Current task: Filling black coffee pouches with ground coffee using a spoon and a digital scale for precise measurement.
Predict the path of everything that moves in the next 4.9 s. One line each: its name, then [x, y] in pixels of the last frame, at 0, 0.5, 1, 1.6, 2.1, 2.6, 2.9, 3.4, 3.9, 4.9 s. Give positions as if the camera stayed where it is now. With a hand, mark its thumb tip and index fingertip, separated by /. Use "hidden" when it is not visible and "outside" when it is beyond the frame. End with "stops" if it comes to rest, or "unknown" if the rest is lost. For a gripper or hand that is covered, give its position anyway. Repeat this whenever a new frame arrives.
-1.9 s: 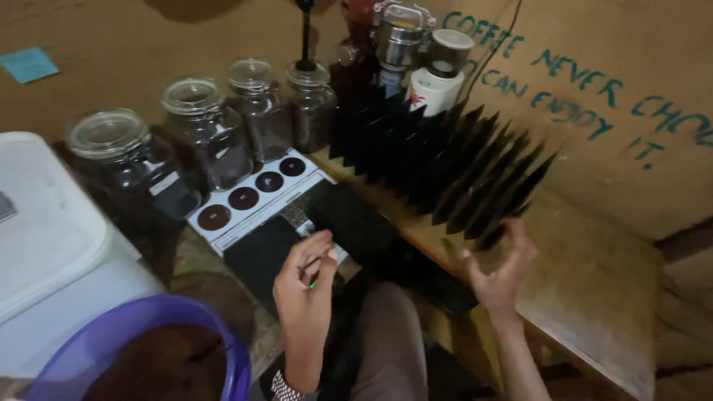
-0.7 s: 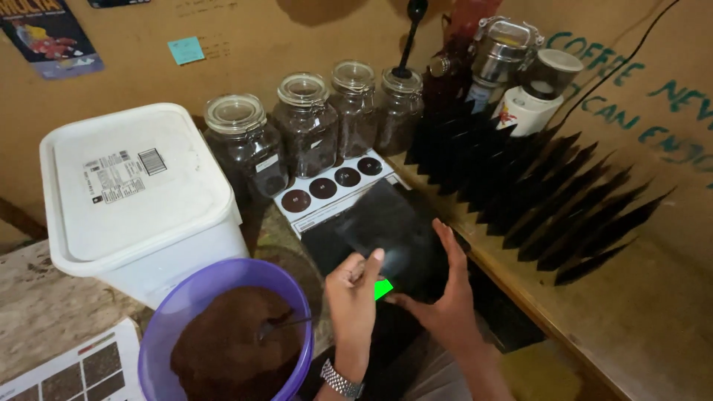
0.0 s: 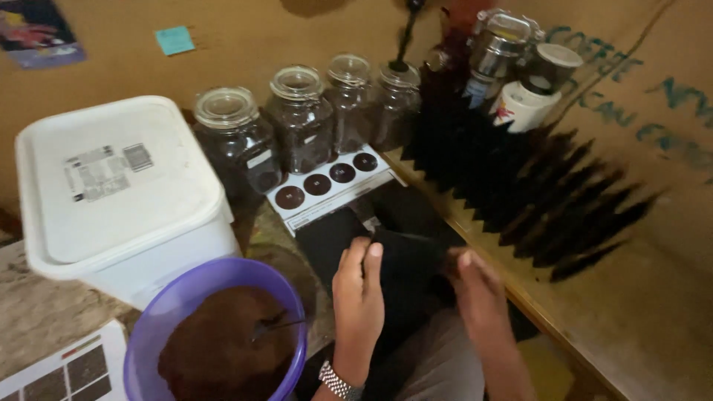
black coffee pouch: [408, 265] [430, 282] [431, 284] [434, 295] [435, 245] [392, 255] [373, 253] [377, 247] [283, 290] [194, 326]
left hand: [374, 247]/[380, 259] [394, 260]/[395, 283] [395, 262]/[395, 286] [415, 274]/[415, 281] [401, 267]/[387, 255] [410, 262]/[362, 237] [388, 251]/[341, 235] [302, 296]/[271, 254] [223, 318]/[228, 291] [167, 368]/[155, 322]
right hand: [464, 258]/[442, 259] [471, 261]/[457, 266] [472, 257]/[462, 250] [454, 276]/[444, 269] [482, 262]/[475, 260] [433, 274]/[436, 274] [414, 303]/[421, 285] [441, 242]/[458, 275] [370, 232]/[364, 233] [306, 254]/[292, 259]

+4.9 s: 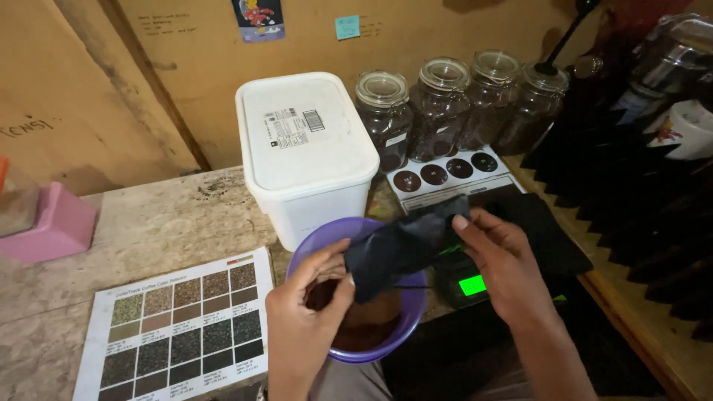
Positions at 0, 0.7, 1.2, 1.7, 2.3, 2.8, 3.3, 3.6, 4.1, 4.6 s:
black coffee pouch: [405, 245] [369, 247] [351, 253] [349, 286] [348, 279] [301, 259] [305, 243] [291, 243] [287, 238] [294, 238]
dark metal spoon: [401, 287] [401, 287] [401, 287] hidden hidden hidden [383, 286] [390, 276] [382, 273] [373, 290]
left hand: [348, 280]/[346, 243] [307, 279]/[313, 268] [292, 279]/[289, 293] [273, 269]/[284, 285] [271, 261]/[276, 273] [349, 292]/[291, 225] [352, 279]/[264, 213] [342, 283]/[254, 221] [331, 284]/[256, 219] [337, 276]/[257, 217]
right hand: [459, 223]/[443, 225] [429, 228]/[449, 251] [411, 242]/[433, 262] [414, 282]/[427, 307] [415, 282]/[427, 310] [358, 328]/[342, 287] [409, 289]/[397, 290] [409, 278]/[410, 287] [418, 260]/[415, 279] [408, 279]/[408, 301]

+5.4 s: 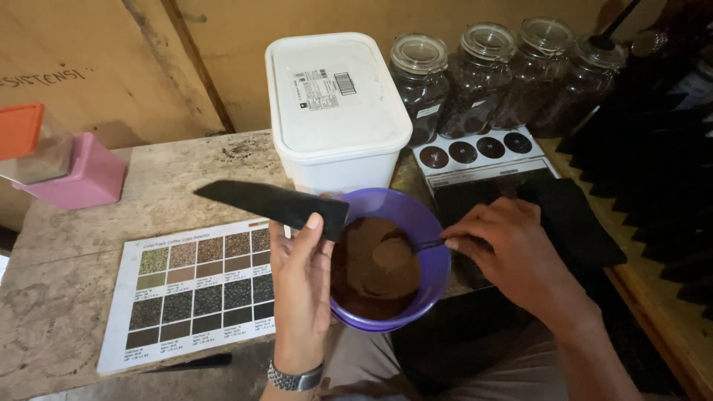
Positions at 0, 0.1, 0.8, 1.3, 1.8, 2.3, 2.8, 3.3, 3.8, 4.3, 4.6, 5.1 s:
black coffee pouch: [278, 206] [281, 214] [317, 230] [322, 236] [275, 227] [284, 223] [300, 224] [321, 224] [326, 226] [315, 227] stops
dark metal spoon: [421, 246] [422, 242] [416, 234] [399, 231] [411, 234] [385, 259] [418, 240] [424, 230] [408, 218] [420, 233] [419, 236] [415, 239]
left hand: [317, 219]/[287, 193] [318, 222]/[292, 196] [352, 238]/[329, 217] [356, 242]/[338, 216] [309, 230]/[291, 212] [310, 230]/[307, 207] [344, 229]/[309, 205] [360, 228]/[338, 206] [355, 233]/[353, 209] [344, 233]/[341, 215] [345, 231]/[338, 204] [344, 233]/[329, 205]
right hand: [448, 248]/[438, 238] [454, 245]/[444, 237] [444, 238]/[438, 228] [406, 229]/[395, 225] [437, 238]/[433, 234] [402, 260]/[399, 265] [449, 238]/[445, 236] [453, 229]/[453, 225] [423, 227]/[425, 213] [463, 241]/[468, 230] [460, 242]/[461, 234] [458, 242]/[455, 236]

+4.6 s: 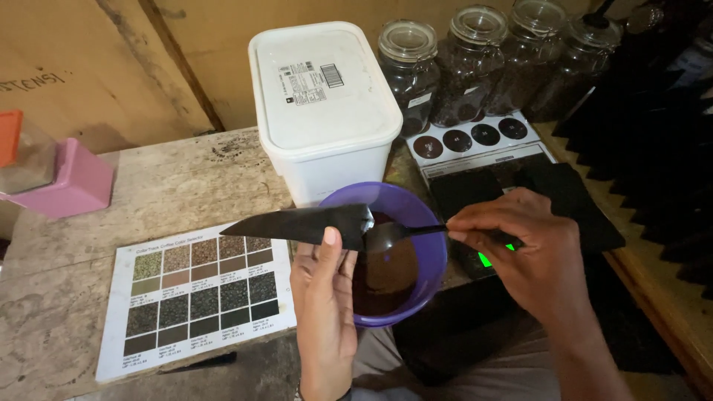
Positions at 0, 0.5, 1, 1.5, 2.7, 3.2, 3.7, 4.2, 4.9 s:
black coffee pouch: [302, 226] [299, 228] [278, 220] [275, 222] [333, 236] [278, 231] [268, 233] [267, 230] [336, 240]
dark metal spoon: [409, 232] [404, 235] [396, 247] [392, 251] [400, 231] [399, 211] [368, 256] [402, 244] [407, 236]
left hand: [332, 231]/[325, 203] [331, 233]/[316, 204] [301, 228]/[311, 222] [319, 231]/[301, 231] [369, 244]/[357, 219] [311, 237]/[298, 215] [303, 238]/[288, 227] [310, 233]/[289, 227] [372, 247]/[355, 219]
right hand: [451, 237]/[451, 228] [449, 237]/[446, 230] [430, 248]/[412, 255] [415, 248]/[403, 252] [397, 241]/[400, 231] [448, 222]/[448, 208] [386, 254]/[380, 256] [426, 243]/[425, 238] [413, 247]/[407, 239]

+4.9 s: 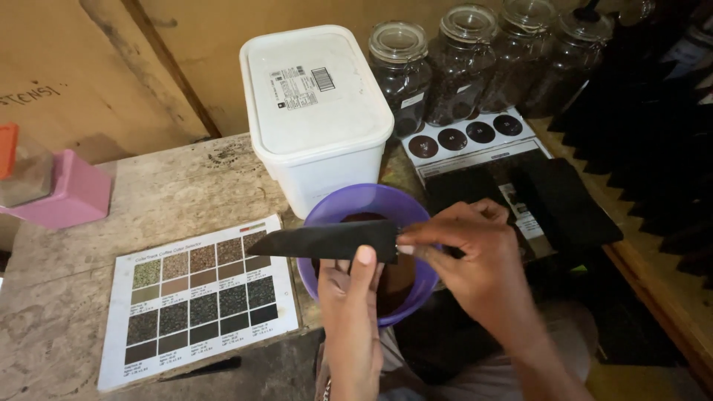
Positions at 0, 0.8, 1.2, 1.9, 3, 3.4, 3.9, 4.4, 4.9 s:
black coffee pouch: [329, 241] [345, 236] [382, 228] [377, 218] [409, 192] [497, 168] [502, 182] stops
dark metal spoon: [401, 235] [412, 239] [413, 258] stops
left hand: [364, 247]/[349, 219] [333, 248]/[358, 256] [317, 230]/[418, 239] [380, 249]/[322, 199] [359, 246]/[329, 193] [380, 263]/[374, 226] [384, 262]/[379, 233] [388, 254]/[374, 221] [388, 254]/[386, 230]
right hand: [405, 246]/[399, 238] [415, 258]/[420, 233] [438, 215]/[428, 214] [421, 200]/[422, 197] [465, 182]/[468, 176] [562, 155]/[569, 153] [544, 175]/[545, 173] [549, 178]/[551, 170] [577, 182]/[561, 171]

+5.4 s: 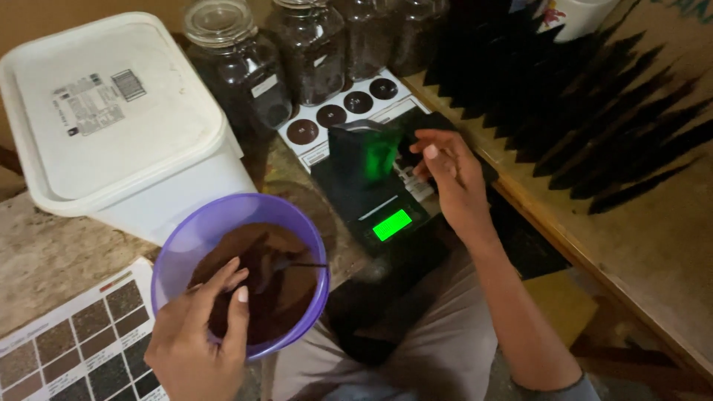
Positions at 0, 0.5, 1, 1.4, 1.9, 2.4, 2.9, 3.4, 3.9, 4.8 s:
left hand: [235, 282]/[235, 261] [237, 281]/[242, 258] [247, 280]/[252, 263] [243, 282]/[246, 263] [239, 281]/[245, 262] [237, 282]/[243, 262] [239, 283]/[242, 262] [236, 278]/[243, 260] [239, 279]/[245, 260] [245, 285]/[240, 266]
right hand: [430, 148]/[416, 137] [458, 157]/[447, 142] [465, 167]/[458, 151] [447, 175]/[444, 158] [431, 173]/[428, 156] [383, 184]/[395, 169] [390, 164]/[392, 149] [398, 167]/[394, 150] [400, 173]/[396, 155] [402, 132]/[399, 125]

